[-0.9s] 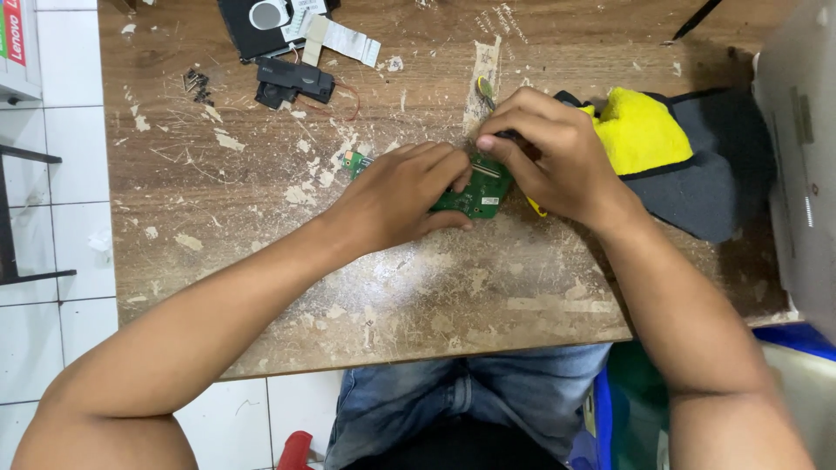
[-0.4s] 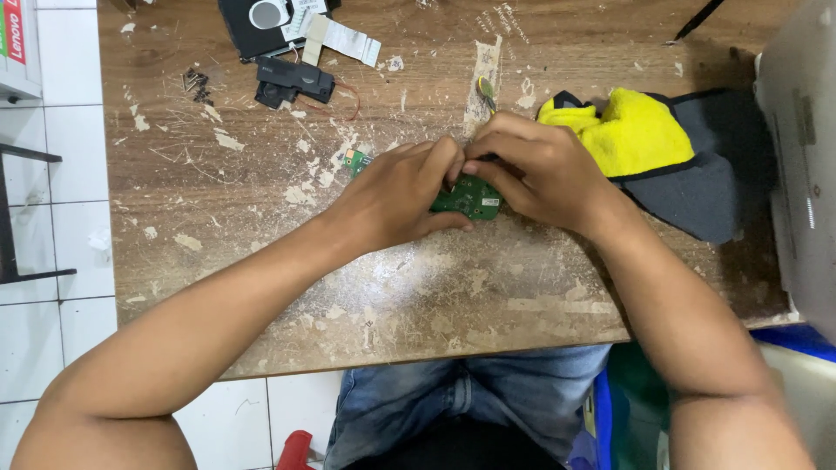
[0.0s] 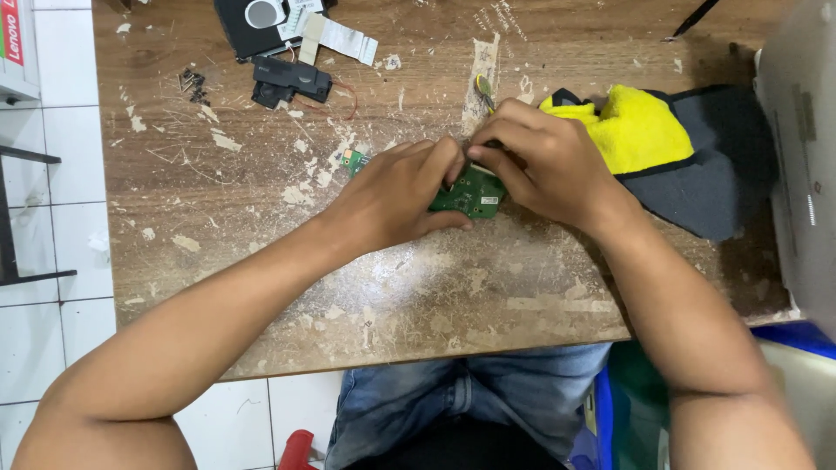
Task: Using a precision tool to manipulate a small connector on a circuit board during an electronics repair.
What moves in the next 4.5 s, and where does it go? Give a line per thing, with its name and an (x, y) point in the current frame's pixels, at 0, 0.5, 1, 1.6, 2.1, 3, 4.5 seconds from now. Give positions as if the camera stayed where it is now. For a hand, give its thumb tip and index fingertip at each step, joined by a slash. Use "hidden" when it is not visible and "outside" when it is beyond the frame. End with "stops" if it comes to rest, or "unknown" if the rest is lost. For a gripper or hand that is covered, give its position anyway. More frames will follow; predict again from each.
green circuit board: (436, 181) (436, 182) (436, 183) (435, 183) (435, 177) (417, 169) (415, 172)
thin black precision tool: (494, 145) (507, 148) (520, 146) (519, 148) (526, 134) (514, 142) (492, 161)
left hand: (462, 226)/(449, 179) (462, 228)/(450, 180) (462, 228)/(450, 184) (464, 229)/(450, 186) (470, 225)/(446, 186) (472, 207)/(446, 166) (466, 209)/(458, 144)
right hand: (472, 146)/(476, 151) (492, 156)/(502, 157) (491, 157)/(504, 160) (488, 159)/(502, 166) (500, 143)/(506, 141) (487, 151)/(487, 143) (466, 168)/(468, 166)

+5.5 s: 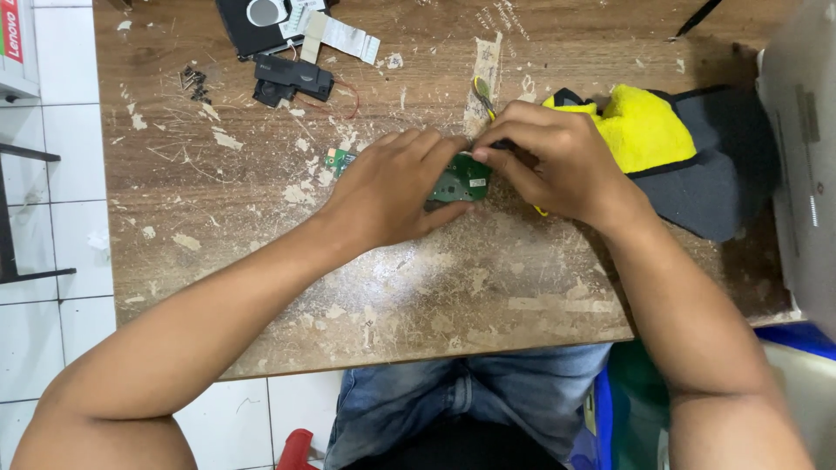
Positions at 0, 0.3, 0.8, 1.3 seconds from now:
thin black precision tool: (504, 146) (496, 158) (502, 155) (495, 163)
right hand: (474, 152)/(473, 153) (474, 164)/(475, 163) (481, 161)/(477, 160) (467, 173)/(463, 172)

